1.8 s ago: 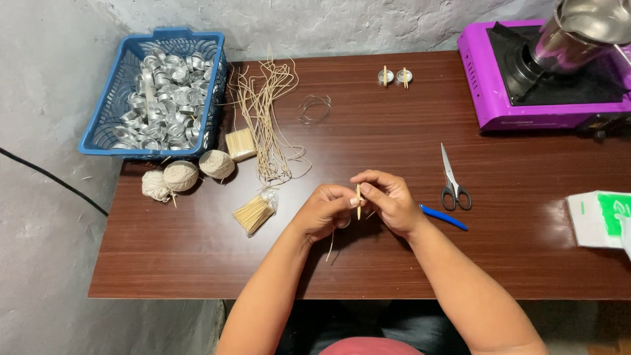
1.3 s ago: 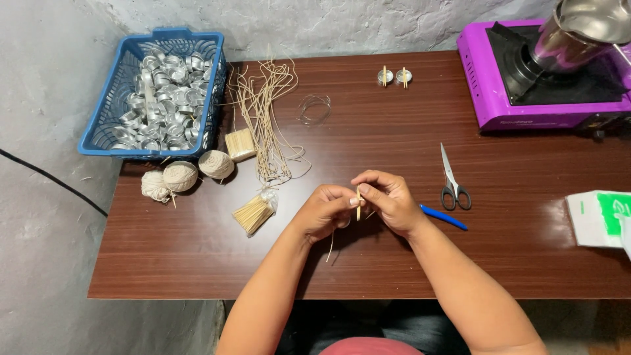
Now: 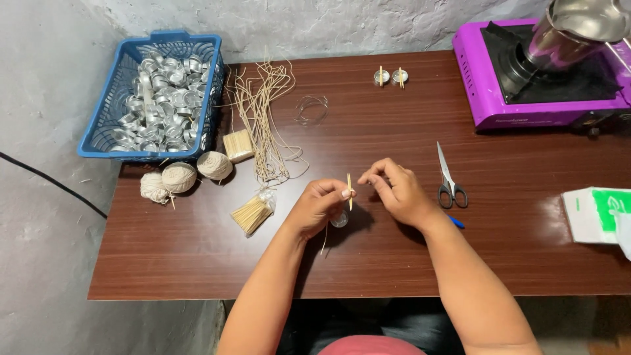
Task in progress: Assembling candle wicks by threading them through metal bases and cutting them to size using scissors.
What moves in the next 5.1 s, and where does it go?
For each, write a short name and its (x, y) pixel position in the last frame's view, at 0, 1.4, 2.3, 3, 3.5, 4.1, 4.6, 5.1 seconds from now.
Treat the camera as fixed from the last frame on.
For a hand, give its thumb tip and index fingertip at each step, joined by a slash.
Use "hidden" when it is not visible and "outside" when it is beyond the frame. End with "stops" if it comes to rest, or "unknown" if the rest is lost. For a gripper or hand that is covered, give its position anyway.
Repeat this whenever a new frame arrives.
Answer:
left hand: (351, 192)/(353, 195) (359, 198)/(363, 198) (352, 187)/(354, 194) (353, 189)/(358, 178) (349, 185)/(353, 181) stops
right hand: (369, 177)/(369, 180) (357, 193)/(356, 189) (353, 190)/(352, 187) (357, 183)/(356, 180) (352, 184)/(348, 179) (356, 184)/(360, 173) (354, 186)/(353, 182) (355, 187)/(355, 184)

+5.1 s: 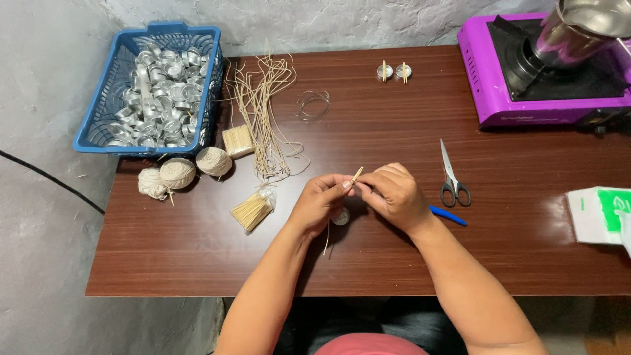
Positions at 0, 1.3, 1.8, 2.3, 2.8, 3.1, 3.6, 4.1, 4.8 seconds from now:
small bunch of wooden sticks: (354, 179) (358, 184) (357, 190) (356, 180) (356, 181) (355, 182) (360, 196) (363, 223) (344, 191)
length of cream wick string: (328, 233) (325, 235) (328, 232) (331, 230) (335, 234) (335, 234) (324, 235) (306, 246) (313, 237)
left hand: (351, 183)/(356, 181) (357, 187)/(360, 182) (356, 193)/(360, 188) (352, 181)/(357, 178) (354, 186)/(358, 183) (355, 184)/(359, 184) (358, 197)/(358, 201) (358, 225)/(357, 229) (344, 191)/(347, 193)
right hand: (357, 184)/(358, 181) (359, 188)/(361, 187) (361, 191)/(361, 185) (362, 182)/(361, 180) (359, 184)/(359, 183) (359, 183)/(359, 184) (360, 195)/(359, 196) (357, 215)/(355, 209) (349, 191)/(349, 191)

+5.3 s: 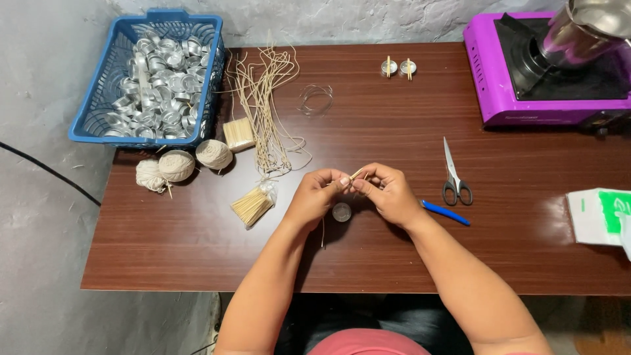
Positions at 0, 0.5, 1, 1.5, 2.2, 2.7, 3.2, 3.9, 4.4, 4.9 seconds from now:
small bunch of wooden sticks: (351, 178) (360, 202) (353, 198) (350, 176) (355, 184) (358, 194) (358, 181) (357, 177) (357, 175) (355, 171)
length of cream wick string: (323, 227) (312, 234) (308, 235) (325, 225) (327, 229) (325, 233) (325, 231) (326, 227) stops
left hand: (351, 177)/(354, 180) (357, 205)/(356, 208) (350, 203)/(354, 207) (346, 176)/(350, 177) (352, 186)/(353, 191) (353, 193)/(353, 198) (353, 184)/(355, 187) (356, 183)/(355, 181) (359, 188)/(358, 169) (354, 186)/(353, 179)
right hand: (350, 181)/(350, 179) (359, 194)/(358, 195) (355, 198)/(355, 197) (354, 180)/(354, 177) (355, 183)/(352, 183) (358, 191)/(355, 195) (359, 183)/(356, 180) (359, 176)/(355, 172) (361, 175)/(357, 164) (431, 202)/(432, 200)

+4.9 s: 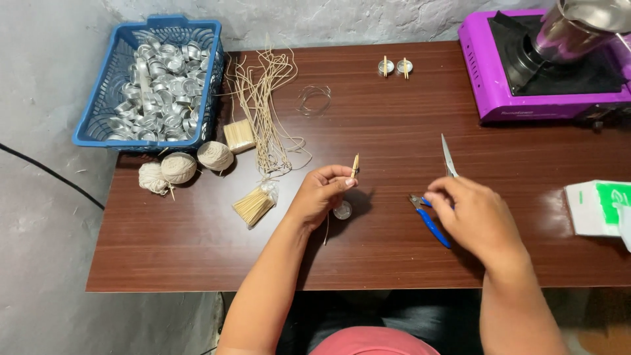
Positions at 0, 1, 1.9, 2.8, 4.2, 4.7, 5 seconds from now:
blue-handled wire cutters: (429, 214) (428, 217) (387, 214) (387, 210) (434, 192) stops
small bunch of wooden sticks: (355, 169) (352, 168) (363, 178) (368, 181) stops
single wooden stick: (358, 170) (357, 169) (372, 176) (377, 179) (369, 201) stops
length of cream wick string: (328, 223) (329, 225) (331, 226) (333, 227) (334, 229) (334, 232) (342, 229)
left hand: (354, 183)/(353, 176) (349, 176)/(351, 172) (360, 187)/(358, 181) (365, 189)/(362, 184) (376, 195)/(371, 181) (376, 193)/(372, 182) (373, 187)/(369, 182)
right hand: (430, 196)/(431, 195) (426, 228)/(439, 205) (401, 217)/(374, 207) (394, 212)/(376, 208) (372, 183)/(372, 177) (375, 185)/(373, 182) (367, 195)/(367, 180)

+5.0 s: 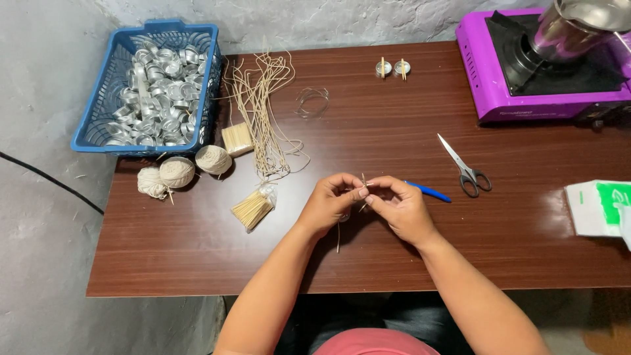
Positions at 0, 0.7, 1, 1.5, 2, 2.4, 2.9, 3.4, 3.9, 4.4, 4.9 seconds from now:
black-handled scissors: (466, 171) (466, 171) (466, 171) (466, 171) (466, 171) (465, 177) (466, 180) (426, 230) (386, 242) (380, 227) (383, 228)
small bunch of wooden sticks: (365, 186) (366, 188) (366, 188) (371, 188) (364, 179) stops
length of cream wick string: (339, 232) (333, 233) (333, 234) (330, 235) (359, 217) (361, 217) (363, 216) (365, 212) (369, 209) (374, 215) (376, 217)
left hand: (371, 189)/(366, 184) (368, 195)/(366, 194) (370, 195)/(369, 194) (369, 195)/(372, 178) (355, 180)/(358, 173) (353, 177)/(355, 180) stops
right hand: (365, 197)/(365, 183) (375, 194)/(370, 189) (375, 193)/(371, 188) (379, 191)/(375, 187) (446, 167)/(448, 158) (475, 189)/(478, 172) (474, 188)/(480, 185) (435, 240)/(416, 220) (413, 259)/(376, 244) (403, 230)/(376, 237) (400, 230)/(374, 235)

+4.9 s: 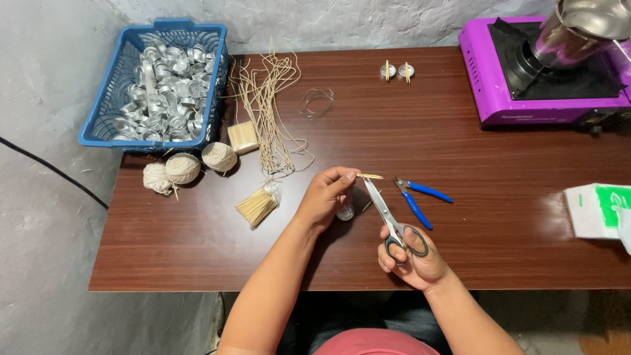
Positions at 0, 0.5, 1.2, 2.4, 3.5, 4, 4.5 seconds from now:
black-handled scissors: (390, 222) (391, 222) (391, 223) (475, 190) stops
length of cream wick string: (381, 215) (380, 215) (378, 214) (365, 222) (364, 218) (354, 191) (357, 187)
left hand: (355, 174)/(359, 174) (356, 175)/(360, 176) (357, 177)/(361, 177) (355, 176)/(354, 179) (331, 160)/(331, 167) (338, 164)/(337, 169) (339, 164)/(338, 168)
right hand: (405, 228)/(378, 233) (408, 229)/(378, 233) (404, 229)/(379, 234) (472, 209)/(483, 206) (358, 215)/(355, 211) (354, 209)/(352, 205) (359, 208)/(354, 202)

